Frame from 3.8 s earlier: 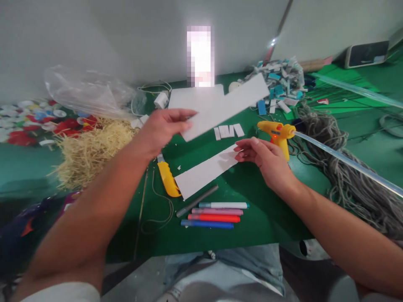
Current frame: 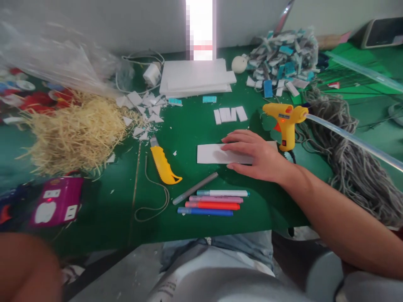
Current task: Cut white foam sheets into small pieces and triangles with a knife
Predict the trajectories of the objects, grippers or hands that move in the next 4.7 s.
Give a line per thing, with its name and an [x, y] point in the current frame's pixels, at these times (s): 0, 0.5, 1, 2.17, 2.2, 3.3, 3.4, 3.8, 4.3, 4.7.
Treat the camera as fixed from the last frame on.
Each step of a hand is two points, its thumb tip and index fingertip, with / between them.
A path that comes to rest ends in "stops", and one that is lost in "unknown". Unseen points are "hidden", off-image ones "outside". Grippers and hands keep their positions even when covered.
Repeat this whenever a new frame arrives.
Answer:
yellow utility knife: [163, 164] [164, 166] hidden [149, 161] [149, 163] [161, 156] [159, 157] [165, 159] [173, 160] [174, 159]
wide white foam strip: [236, 153] [235, 152] [235, 152] [224, 148] stops
right hand: [227, 165]/[218, 154] [229, 160]/[217, 153] [226, 158]/[216, 149] [220, 155]/[211, 144] [221, 154]/[212, 145] stops

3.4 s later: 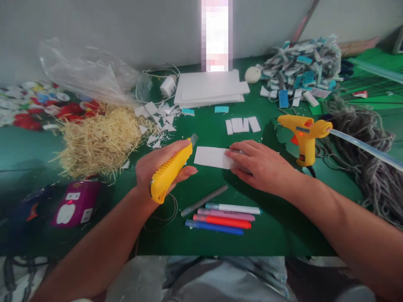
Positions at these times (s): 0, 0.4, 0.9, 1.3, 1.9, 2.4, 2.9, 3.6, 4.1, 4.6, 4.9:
yellow utility knife: [171, 169] [177, 171] [184, 173] [185, 172] [178, 171] [177, 171] [181, 171] [183, 165] [152, 141] [204, 89] [204, 92]
left hand: [197, 167]/[193, 145] [200, 167]/[197, 149] [201, 166]/[207, 153] [200, 163]/[203, 153] [193, 161]/[196, 149] [193, 161]/[194, 150] [197, 164]/[199, 150] [196, 161]/[200, 144] [171, 134]/[165, 119] [208, 102]/[206, 80] [212, 101]/[206, 82]

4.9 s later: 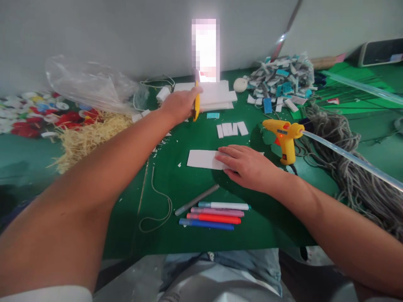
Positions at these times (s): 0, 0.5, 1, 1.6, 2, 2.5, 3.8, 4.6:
yellow utility knife: [197, 101] [197, 100] [148, 114] [126, 139] [137, 138] [188, 153] [171, 164] [179, 167]
wide white foam strip: [225, 160] [225, 160] [222, 155] [213, 118] [207, 96] stops
narrow white foam strip: [208, 98] [209, 98] [179, 87] [154, 100] [169, 109] [216, 150] [225, 157] [226, 156]
left hand: [205, 108]/[199, 91] [201, 107]/[200, 89] [171, 120]/[148, 94] [152, 143]/[124, 117] [159, 142]/[136, 119] [193, 158]/[194, 141] [180, 157]/[186, 145] [187, 161]/[191, 150]
right hand: [226, 166]/[215, 159] [226, 166]/[214, 161] [224, 162]/[211, 155] [215, 127]/[201, 116] [215, 76]/[210, 63] [217, 111]/[193, 101] [218, 161]/[210, 155] [217, 160]/[210, 156]

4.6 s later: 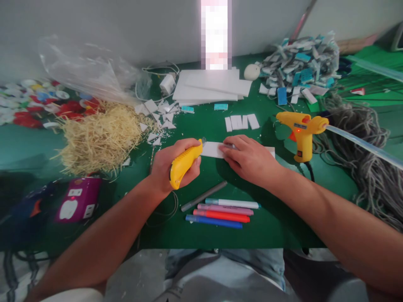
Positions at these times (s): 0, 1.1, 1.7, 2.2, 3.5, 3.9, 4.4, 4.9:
yellow utility knife: [186, 162] [188, 165] [204, 171] [212, 175] [201, 170] [202, 172] [201, 173] [195, 163]
left hand: [194, 156]/[198, 144] [196, 158]/[201, 146] [209, 166]/[212, 155] [215, 170]/[215, 159] [205, 165]/[213, 154] [206, 167]/[213, 155] [205, 167]/[213, 157] [205, 153]/[210, 148]

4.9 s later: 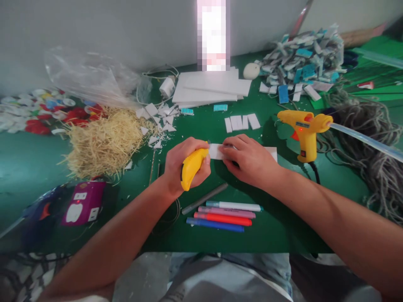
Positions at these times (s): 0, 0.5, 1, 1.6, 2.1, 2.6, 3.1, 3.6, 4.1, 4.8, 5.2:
yellow utility knife: [194, 166] [196, 165] [189, 161] [189, 165] [189, 169] [189, 172] [190, 176] [187, 182] [187, 188] [188, 169] [192, 169]
left hand: [204, 156]/[209, 151] [211, 151]/[206, 148] [205, 148]/[207, 143] [205, 148]/[209, 144] [205, 150]/[210, 146] [206, 152]/[211, 149] [204, 155]/[212, 151] [202, 159]/[211, 158] [201, 165]/[211, 161] [207, 154]/[208, 145] [209, 155]/[213, 146]

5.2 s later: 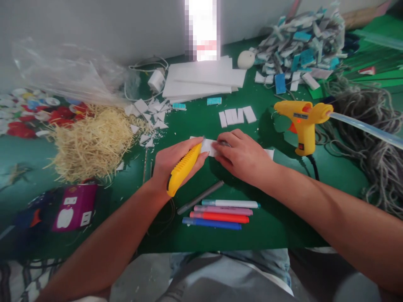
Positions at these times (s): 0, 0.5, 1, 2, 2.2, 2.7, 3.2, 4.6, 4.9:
yellow utility knife: [184, 168] [188, 168] [185, 170] [178, 183] [178, 185] [177, 196] [184, 168] [178, 181] [175, 188]
left hand: [203, 152]/[206, 143] [204, 151]/[207, 144] [201, 149]/[207, 146] [196, 159]/[201, 154] [194, 160]/[201, 155] [193, 166]/[201, 162] [203, 151]/[203, 140] [196, 155]/[203, 153] [196, 160]/[202, 156]

